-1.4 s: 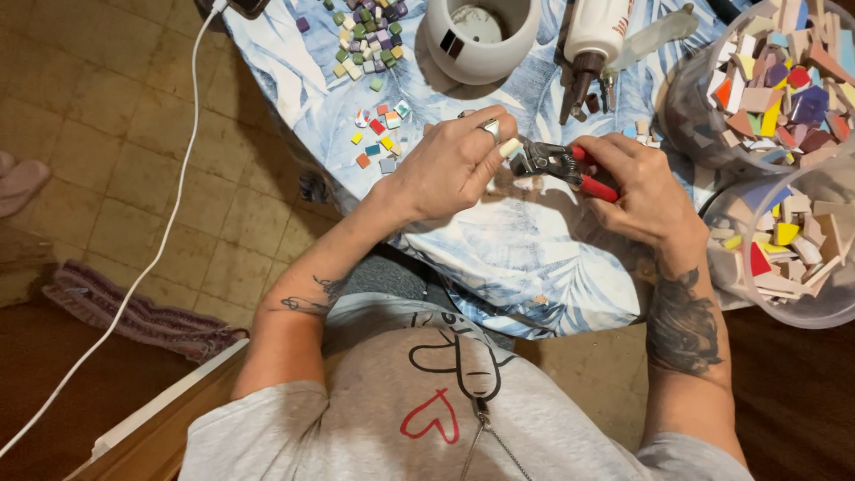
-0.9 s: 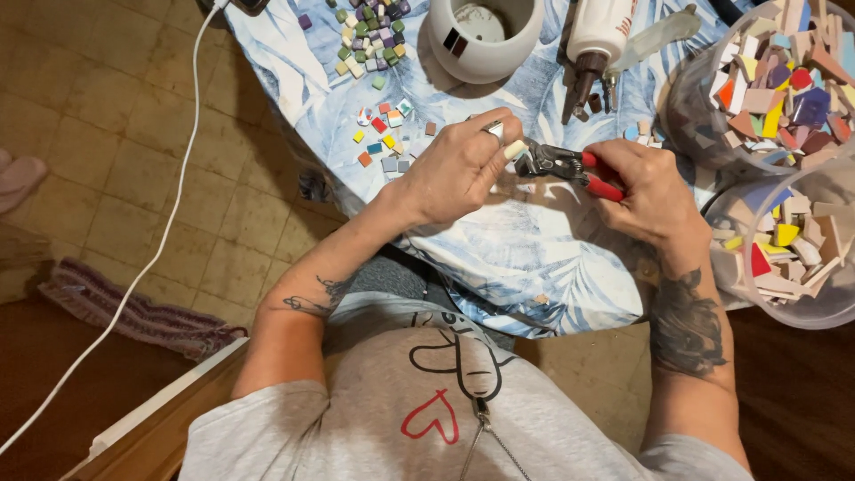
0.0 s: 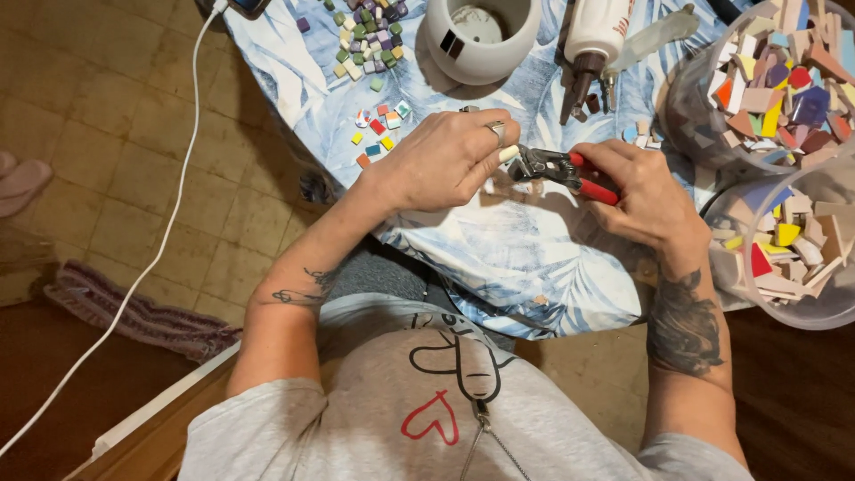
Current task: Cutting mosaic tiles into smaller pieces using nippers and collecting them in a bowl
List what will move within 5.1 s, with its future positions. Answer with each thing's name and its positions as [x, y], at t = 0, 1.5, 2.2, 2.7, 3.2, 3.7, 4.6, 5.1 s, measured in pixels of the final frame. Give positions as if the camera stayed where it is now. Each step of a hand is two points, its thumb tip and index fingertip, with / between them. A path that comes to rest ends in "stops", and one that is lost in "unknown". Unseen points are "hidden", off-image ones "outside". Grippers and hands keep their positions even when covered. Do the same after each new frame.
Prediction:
left hand: [508, 149]/[502, 157] [505, 156]/[478, 180] [498, 160]/[486, 166] [502, 160]/[491, 167] [500, 161]/[490, 168] [509, 155]/[488, 171] [523, 159]/[507, 171] [516, 151]/[491, 180]
right hand: [593, 196]/[572, 152] [600, 195]/[587, 163] [594, 198]/[574, 145] [594, 199]/[572, 143] [594, 199]/[575, 149] [599, 196]/[585, 164] [594, 210]/[576, 156] [591, 201]/[574, 147]

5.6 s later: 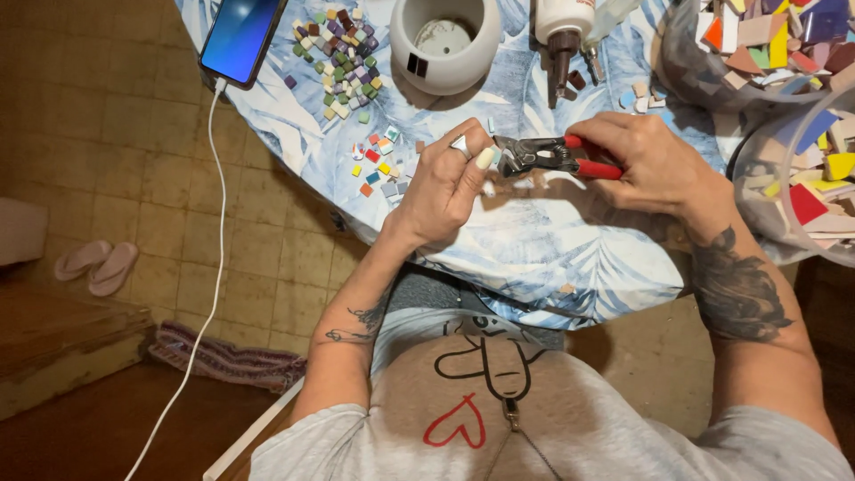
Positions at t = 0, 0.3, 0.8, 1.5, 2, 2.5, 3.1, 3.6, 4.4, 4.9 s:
left hand: [488, 150]/[477, 176] [479, 166]/[475, 173] [476, 165]/[470, 162] [484, 151]/[477, 174] [482, 151]/[476, 177] [480, 153]/[474, 188] [480, 154]/[476, 186] [479, 158]/[482, 184] [483, 165]/[463, 188] [481, 162]/[482, 184]
right hand: [599, 178]/[571, 138] [597, 181]/[563, 136] [595, 183]/[563, 134] [599, 178]/[563, 125] [593, 174]/[567, 125] [588, 170]/[586, 150] [589, 172]/[563, 129] [596, 171]/[584, 154] [598, 178]/[562, 131] [591, 176]/[569, 134]

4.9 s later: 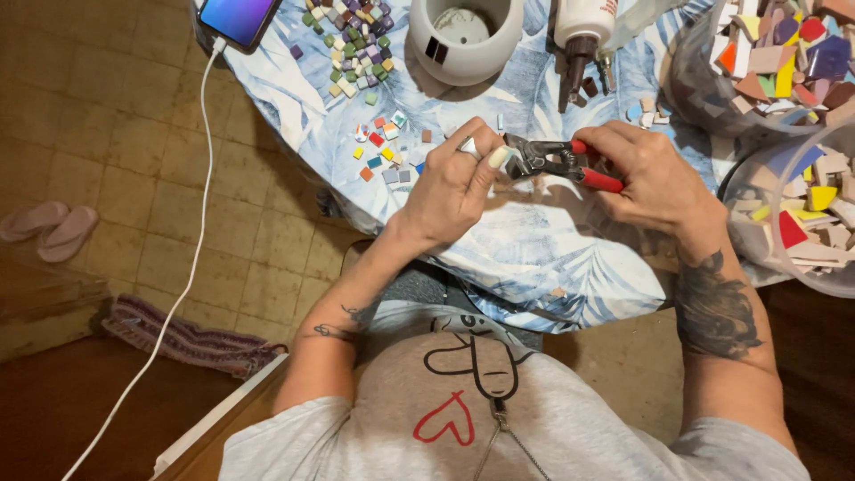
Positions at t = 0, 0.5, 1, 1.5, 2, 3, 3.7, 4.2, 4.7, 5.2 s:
left hand: [501, 153]/[494, 176] [499, 151]/[491, 186] [499, 151]/[477, 184] [497, 153]/[480, 179] [492, 157]/[476, 178] [495, 149]/[481, 175] [495, 152]/[476, 184] [497, 152]/[483, 167] [497, 151]/[487, 182] [496, 151]/[489, 173]

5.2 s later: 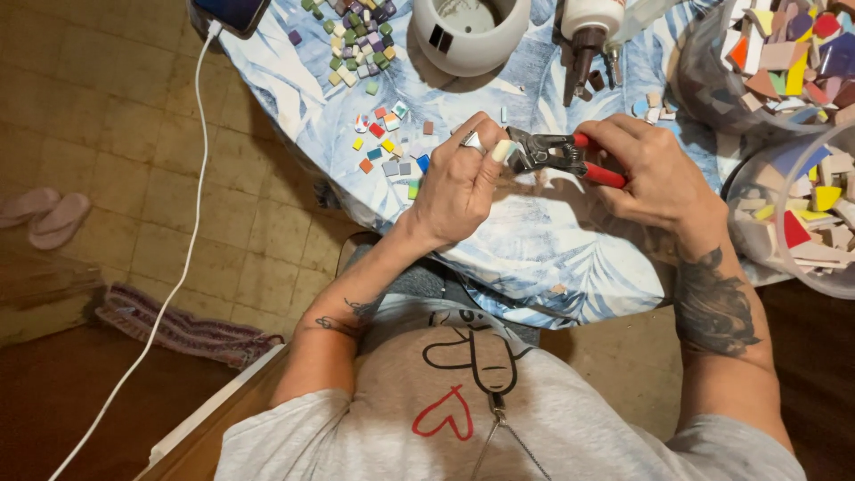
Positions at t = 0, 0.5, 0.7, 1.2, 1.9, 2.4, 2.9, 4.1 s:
left hand: [501, 146]/[492, 168] [500, 146]/[480, 179] [495, 146]/[479, 176] [499, 149]/[482, 163] [502, 145]/[492, 169] [500, 147]/[481, 177] [496, 154]/[490, 161] [498, 148]/[479, 181]

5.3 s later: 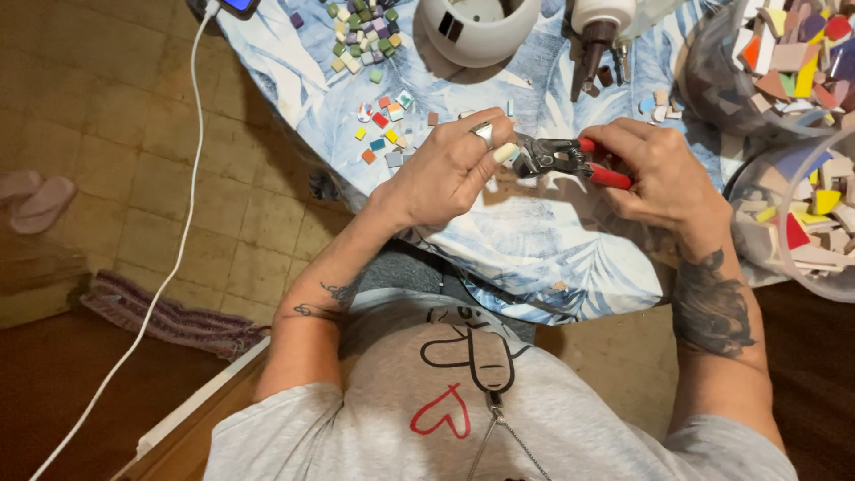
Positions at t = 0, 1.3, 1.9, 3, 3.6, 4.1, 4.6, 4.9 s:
red-handled tile nippers: [568, 158] [566, 159] [594, 126] [616, 106] [638, 103] [660, 233] [651, 222] [658, 221]
small pale teal tile: [513, 154] [510, 158] [510, 158] [512, 141] [377, 149] [342, 124] stops
left hand: [507, 151]/[494, 164] [498, 155]/[483, 170] [499, 148]/[491, 164] [509, 150]/[509, 119] [381, 149]/[369, 141] [338, 128]/[334, 115] [336, 133]/[317, 94] [503, 213]/[512, 157]
right hand: [606, 178]/[585, 137] [605, 182]/[582, 140] [620, 171]/[608, 120] [600, 141]/[595, 123] [613, 137]/[606, 120] [618, 246]/[598, 221] [605, 234]/[598, 210] [604, 227]/[598, 208]

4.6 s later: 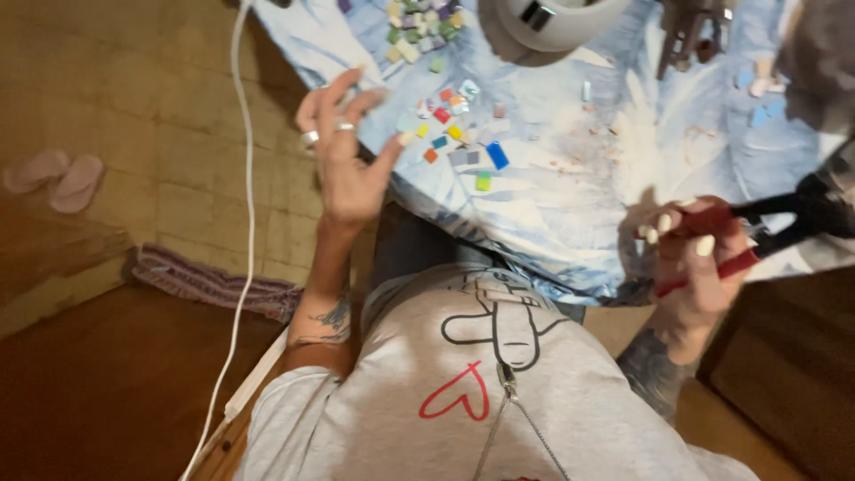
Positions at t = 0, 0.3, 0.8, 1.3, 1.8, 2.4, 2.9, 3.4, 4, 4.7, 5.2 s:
red-handled tile nippers: [755, 230] [767, 233] [744, 280] [753, 327] [796, 344] [809, 326] [831, 299] [849, 294] [846, 288] [806, 275] [780, 261]
small light blue tile: [774, 110] [774, 110] [774, 110] [774, 110] [774, 110] [774, 110] hidden hidden hidden [625, 193] [412, 141]
left hand: [404, 139]/[385, 100] [601, 234]/[608, 169] [653, 156]/[645, 83] [635, 173]/[623, 96] [687, 204]/[704, 130] [740, 208]/[739, 199] [769, 128]/[790, 98] [767, 133]/[796, 93] [802, 175]/[788, 169] [623, 202]/[634, 188] [413, 145]/[405, 136]
right hand: [701, 242]/[688, 209] [704, 238]/[692, 210] [693, 284]/[673, 252] [710, 316]/[700, 279] [754, 333]/[736, 288] [769, 319]/[755, 270] [784, 297]/[772, 251] [792, 291]/[778, 248] [790, 285]/[776, 248] [746, 276]/[755, 243] [719, 266]/[729, 232]

